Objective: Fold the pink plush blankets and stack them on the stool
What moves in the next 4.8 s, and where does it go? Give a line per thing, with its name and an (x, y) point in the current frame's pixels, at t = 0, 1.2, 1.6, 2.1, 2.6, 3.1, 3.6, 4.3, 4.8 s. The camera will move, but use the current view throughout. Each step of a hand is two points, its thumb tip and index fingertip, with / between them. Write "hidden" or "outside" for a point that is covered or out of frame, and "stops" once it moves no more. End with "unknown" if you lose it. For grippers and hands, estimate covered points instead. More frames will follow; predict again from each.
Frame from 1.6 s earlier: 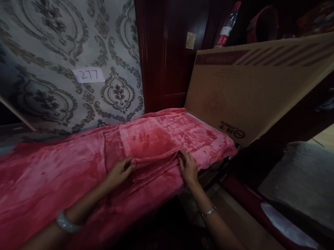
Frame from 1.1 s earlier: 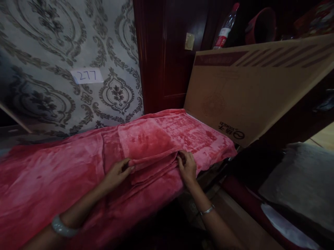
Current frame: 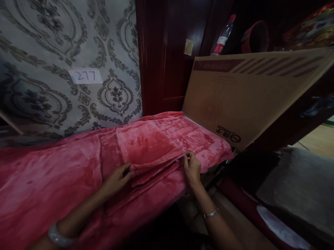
pink plush blanket: (112, 163) (114, 162) (119, 158) (133, 156) (129, 162) (114, 168) (114, 170) (115, 171) (115, 174)
left hand: (135, 170)/(132, 176) (137, 186)/(139, 184) (143, 127)/(145, 128) (151, 122)/(148, 124) (149, 123)/(148, 125) (127, 133)/(124, 133) (120, 133)/(118, 132) (125, 150)/(124, 148) (122, 144)/(118, 141)
right hand: (185, 155)/(183, 155) (185, 161)/(184, 156) (183, 160)/(183, 164) (182, 160)/(180, 162) unknown

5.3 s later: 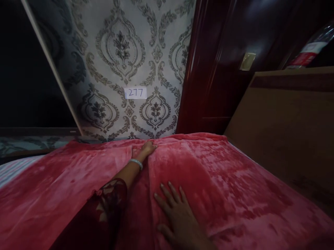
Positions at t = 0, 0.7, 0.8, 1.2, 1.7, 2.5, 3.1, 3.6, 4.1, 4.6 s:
pink plush blanket: (140, 191) (140, 188) (140, 189) (141, 193) (141, 197) (139, 198) (139, 193) (139, 190) (140, 194) (137, 198)
right hand: (162, 227)/(154, 194) (177, 158)/(177, 147) (176, 159)/(178, 149) (176, 162)/(178, 152) (157, 218)/(152, 193) outside/(110, 221) outside/(104, 233) outside/(110, 241) outside/(93, 206) outside/(98, 217)

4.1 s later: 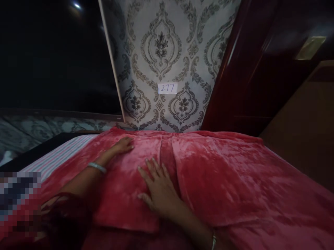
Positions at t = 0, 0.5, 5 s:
pink plush blanket: (168, 174) (167, 175) (202, 167)
left hand: (133, 147)/(133, 140) (101, 172)/(99, 170) (209, 127)/(204, 128)
right hand: (139, 199)/(139, 171) (140, 204)/(138, 182) (263, 199)/(254, 190)

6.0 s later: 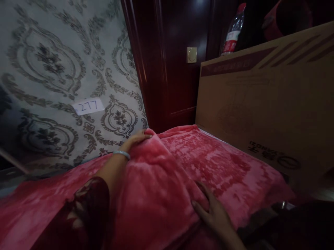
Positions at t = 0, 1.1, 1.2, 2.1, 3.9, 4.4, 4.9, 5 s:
pink plush blanket: (151, 187) (60, 164) (64, 168) (101, 235) (116, 213) (115, 213) (110, 220) (92, 238)
right hand: (194, 200)/(196, 182) (152, 129)/(136, 101) (161, 155)/(143, 132) (169, 219)/(173, 206) (147, 165)/(147, 160) (152, 168)/(150, 162) (157, 197)/(157, 188) (161, 235)/(161, 221)

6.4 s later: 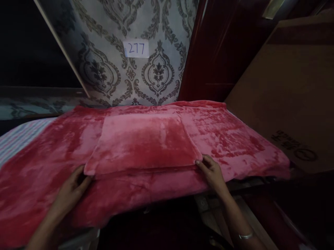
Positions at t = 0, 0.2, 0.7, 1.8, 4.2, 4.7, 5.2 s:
pink plush blanket: (143, 143) (145, 144) (148, 145) (146, 145) hidden (150, 145) (145, 144)
left hand: (96, 172)/(92, 167) (96, 174)/(93, 168) (96, 178)/(96, 172) (83, 166)/(86, 169) unknown

